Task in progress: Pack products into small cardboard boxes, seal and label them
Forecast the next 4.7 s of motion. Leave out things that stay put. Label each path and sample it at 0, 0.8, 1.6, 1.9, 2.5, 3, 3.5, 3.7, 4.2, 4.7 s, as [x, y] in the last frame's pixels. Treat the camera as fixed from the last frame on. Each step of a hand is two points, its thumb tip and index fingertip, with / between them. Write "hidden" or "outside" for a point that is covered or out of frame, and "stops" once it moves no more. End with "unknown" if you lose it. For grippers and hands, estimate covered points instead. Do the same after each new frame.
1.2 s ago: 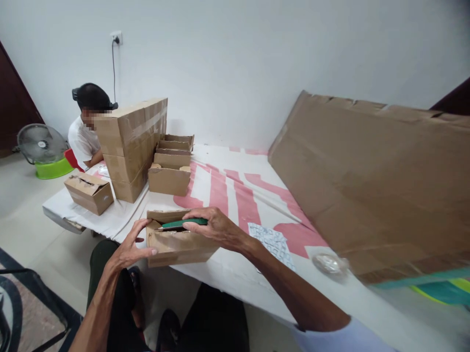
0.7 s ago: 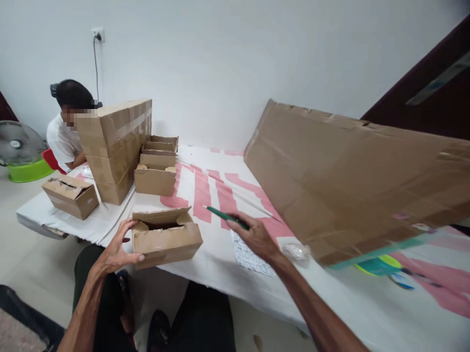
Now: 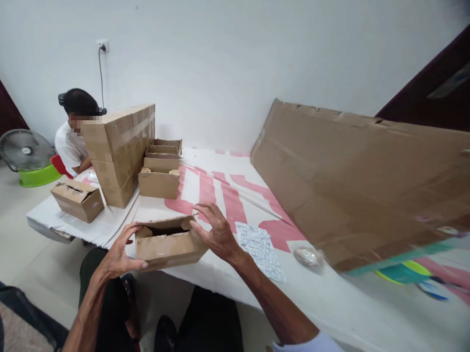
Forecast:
green utility knife: [230, 229] [226, 241] stops
right hand: [193, 220]/[189, 209] [157, 240]/[149, 231] [222, 203]/[220, 212] [321, 234]/[315, 242] [310, 245]/[303, 250] [306, 244]/[303, 250] [308, 248]/[302, 248] [288, 238]/[282, 235] [202, 250]/[197, 247] [192, 240]/[191, 234]

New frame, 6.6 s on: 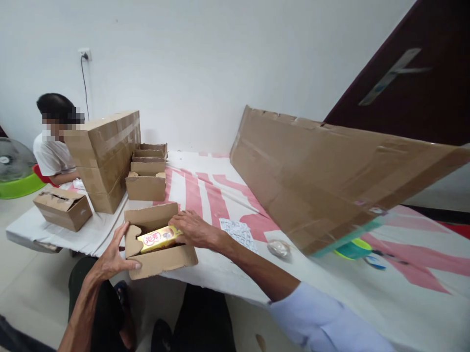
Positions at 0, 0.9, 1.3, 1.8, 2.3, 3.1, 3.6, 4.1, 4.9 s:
small cardboard box: [159, 242] [158, 246] [158, 246] [158, 246] [158, 246] [158, 246] [165, 244] [167, 254] [165, 248]
yellow snack box: [159, 238] [156, 200] [149, 173] [152, 182] [152, 171] [152, 156] [120, 169] [130, 185] [145, 192]
left hand: [140, 263]/[129, 220] [139, 201]/[129, 183] [152, 191]/[143, 174] [150, 193]/[146, 185] [150, 183]/[145, 171] [151, 175]/[147, 161] [124, 184]/[115, 176] [130, 199]/[123, 191] [142, 201]/[136, 196]
right hand: [176, 236]/[171, 231] [176, 195]/[170, 190] [160, 182]/[159, 179] [156, 188]/[157, 191] [161, 181]/[161, 178] [165, 174]/[167, 164] [177, 214]/[172, 212] [181, 229]/[176, 224] [180, 221]/[175, 223]

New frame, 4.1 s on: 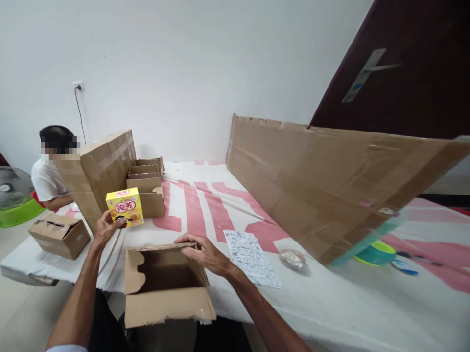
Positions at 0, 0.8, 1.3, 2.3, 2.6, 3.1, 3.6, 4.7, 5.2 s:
small cardboard box: [167, 286] [165, 278] [140, 226] [140, 218] [142, 208] [146, 195] [146, 192] [143, 200] [143, 200]
green utility knife: [209, 274] [209, 274] [209, 274] [203, 249] [203, 247] [203, 244] [203, 246] [203, 256] [202, 257]
yellow snack box: [125, 208] [143, 212] [145, 200] hidden hidden hidden hidden hidden hidden
small taped cardboard box: [60, 237] [60, 237] [60, 237] [60, 237] [60, 237] [60, 237] [60, 237] [90, 245] [98, 244]
left hand: [127, 221]/[120, 212] [141, 220]/[135, 216] [121, 266]/[119, 266] [150, 232]/[146, 242] [151, 221]/[148, 230] [151, 207]/[149, 210] [160, 209]/[157, 207] [94, 259]/[87, 242] [94, 250]/[86, 242]
right hand: [182, 251]/[177, 246] [180, 242]/[176, 244] [154, 208]/[155, 210] [209, 261]/[203, 251] [210, 261]/[204, 251] [211, 261]/[204, 251] [210, 260]/[203, 250] [212, 264]/[207, 257] [212, 265]/[207, 258]

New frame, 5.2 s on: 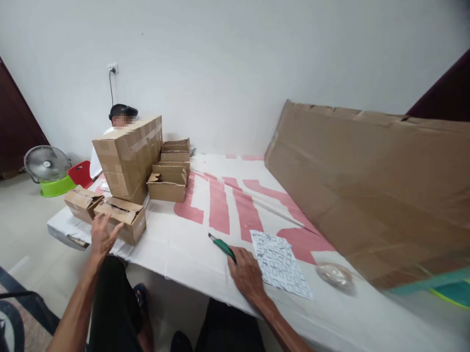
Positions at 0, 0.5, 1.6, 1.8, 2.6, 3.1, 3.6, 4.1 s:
green utility knife: [222, 246] [223, 246] [250, 264] [250, 264] [250, 264] [250, 264] hidden hidden
small taped cardboard box: [120, 220] hidden [183, 249] [193, 251] [177, 240] [181, 238] stops
right hand: [231, 256]/[227, 249] [231, 255]/[226, 248] [222, 243]/[216, 236] [228, 242]/[219, 241] [225, 239]/[221, 239] [187, 245]/[181, 246] [181, 241]/[184, 246] [181, 238]/[183, 247]

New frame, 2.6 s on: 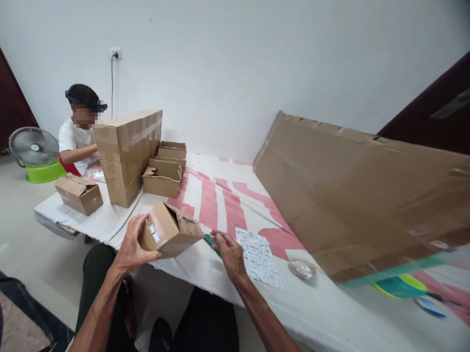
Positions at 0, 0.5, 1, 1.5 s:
left hand: [160, 252]/[151, 215] [171, 252]/[164, 214] [174, 254]/[168, 215] [174, 255]/[169, 215]
right hand: [214, 232]/[210, 232] [181, 235]/[176, 235] [175, 231]/[177, 236] [175, 228]/[177, 237]

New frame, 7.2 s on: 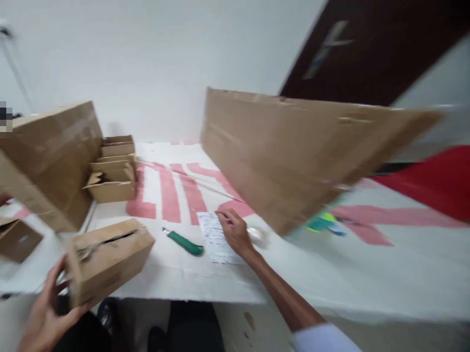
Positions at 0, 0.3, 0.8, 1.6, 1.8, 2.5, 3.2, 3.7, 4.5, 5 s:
small taped cardboard box: [109, 260] [111, 266] [109, 279] [117, 275] [116, 277] [121, 277] [123, 276] [125, 278] stops
left hand: [87, 290]/[70, 254] [93, 302]/[73, 257] [114, 308]/[91, 260] [122, 305]/[102, 258] [122, 306]/[103, 259] [123, 308]/[106, 261] [124, 307]/[107, 260] [124, 310]/[108, 262] stops
right hand: [217, 214]/[211, 215] [174, 246]/[169, 245] [127, 294]/[106, 298] [117, 292]/[119, 300] [115, 294]/[118, 301] [120, 294]/[122, 302] [123, 294]/[123, 302] [122, 295]/[124, 303] [127, 293]/[127, 303] [129, 294]/[130, 304]

